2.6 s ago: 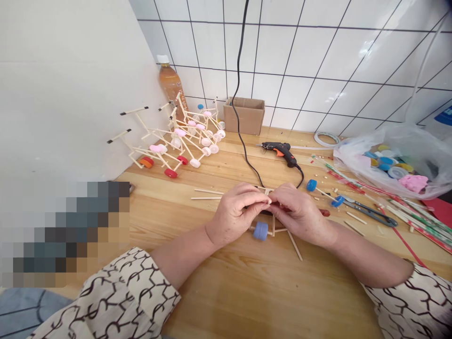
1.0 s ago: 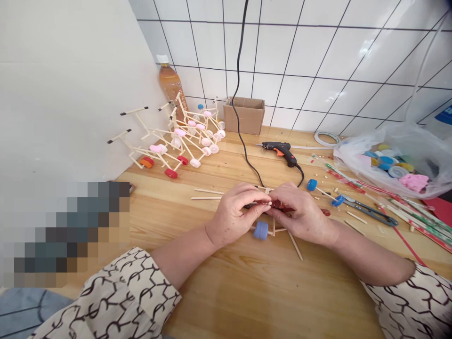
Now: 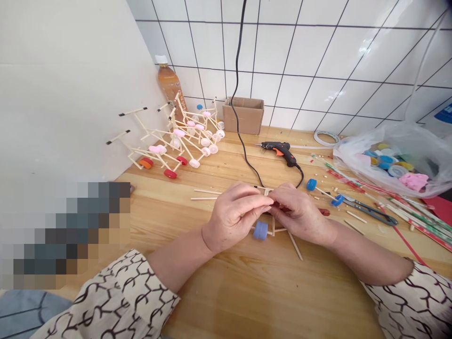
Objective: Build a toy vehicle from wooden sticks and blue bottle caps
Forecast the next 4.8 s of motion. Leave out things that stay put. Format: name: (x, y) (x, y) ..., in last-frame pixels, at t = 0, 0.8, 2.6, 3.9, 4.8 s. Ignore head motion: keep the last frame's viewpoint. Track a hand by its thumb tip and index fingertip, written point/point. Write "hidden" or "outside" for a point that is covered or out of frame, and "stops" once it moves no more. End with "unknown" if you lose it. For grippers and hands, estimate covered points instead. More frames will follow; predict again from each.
wooden stick vehicle frame with blue wheel: (266, 220) (268, 217) (268, 212) (262, 206) (261, 212)
left hand: (268, 206)/(274, 203) (266, 206)/(273, 204) (259, 206)/(271, 204) (260, 205)/(271, 203) (256, 197)/(260, 200)
right hand: (266, 206)/(268, 213) (292, 218)/(281, 220) unknown

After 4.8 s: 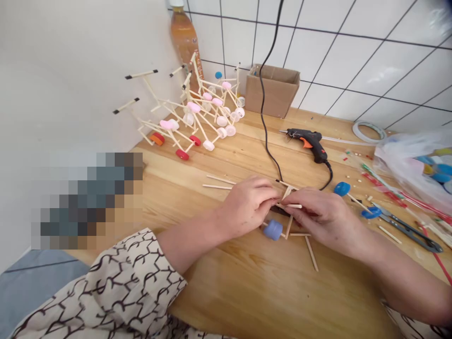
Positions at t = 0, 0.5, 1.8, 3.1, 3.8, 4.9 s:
right hand: (288, 207)/(281, 211) (288, 206)/(281, 209) (286, 204)/(281, 208) (291, 201)/(286, 205) (290, 203)/(283, 207) (301, 207)/(289, 192)

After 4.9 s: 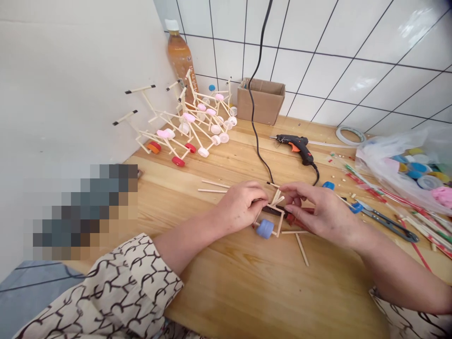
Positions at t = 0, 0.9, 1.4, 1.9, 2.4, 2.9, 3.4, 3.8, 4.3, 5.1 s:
wooden stick: (213, 191) (221, 192) (251, 179) (271, 178) (277, 183) (271, 183) (267, 184) (268, 185) (275, 186) (279, 191)
left hand: (265, 201)/(270, 204) (217, 193)/(218, 194) (253, 179)/(251, 176) (275, 181)/(270, 181) (279, 188)/(278, 189) (273, 186)/(272, 187) (271, 187)/(269, 189) (272, 187)/(271, 189) (276, 193)/(280, 194) (278, 196)/(284, 199)
right hand: (289, 206)/(278, 192) (288, 216)/(287, 222) (301, 214)/(297, 221) (297, 214)/(293, 220) (290, 211)/(287, 215) (284, 214)/(286, 217) (283, 210)/(284, 216) (282, 212)/(284, 218) (290, 214)/(287, 216) (293, 208)/(291, 215)

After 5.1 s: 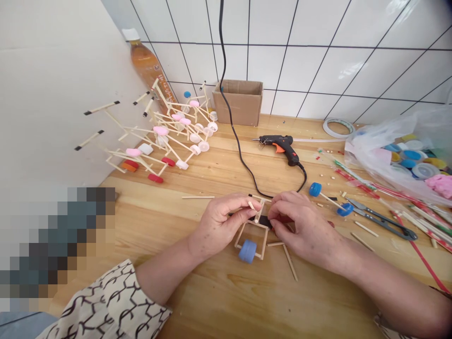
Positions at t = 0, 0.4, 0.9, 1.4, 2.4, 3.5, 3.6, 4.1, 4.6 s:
short wooden stick: (256, 219) (256, 221) (255, 220) (255, 221) (254, 232) (249, 236) (249, 237) (250, 234) (251, 231)
wooden stick: (252, 207) (253, 207) (255, 206) (241, 188) (255, 214) (253, 217) stops
left hand: (256, 209)/(263, 212) (257, 211)/(268, 215) (256, 210)/(267, 214) (244, 199)/(253, 201) (255, 222)/(265, 222) (252, 224)/(261, 227) (251, 223)/(261, 227) (253, 224)/(259, 226) (253, 224)/(263, 220)
right hand: (277, 219)/(274, 227) (266, 228)/(258, 223) (267, 222)/(256, 221) (259, 225)/(250, 223) (256, 232)/(250, 233) (256, 234)/(248, 236) (256, 233)/(250, 238) (255, 233)/(247, 232) (260, 228)/(253, 230)

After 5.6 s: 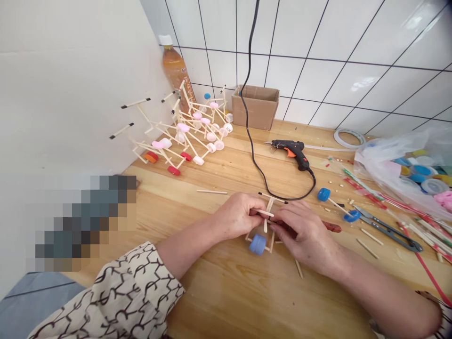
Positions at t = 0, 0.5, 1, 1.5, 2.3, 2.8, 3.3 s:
wooden stick: (266, 213) (258, 193) (256, 190) (260, 197) (260, 198) (255, 193) (253, 192)
black hot glue gun: (294, 150) (294, 150) (294, 150) (294, 150) (294, 150) (292, 148) (316, 114)
left hand: (262, 219)/(262, 225) (263, 206)/(267, 202) (269, 195)/(276, 200) (272, 204)/(274, 211) (269, 204)/(272, 212) (263, 202)/(265, 208) (263, 200)/(266, 206)
right hand: (274, 225)/(271, 227) (280, 216)/(275, 218) (279, 217)/(278, 222) (277, 217)/(272, 219) (295, 187)/(294, 188) (293, 161)/(297, 159) (315, 141)/(317, 140)

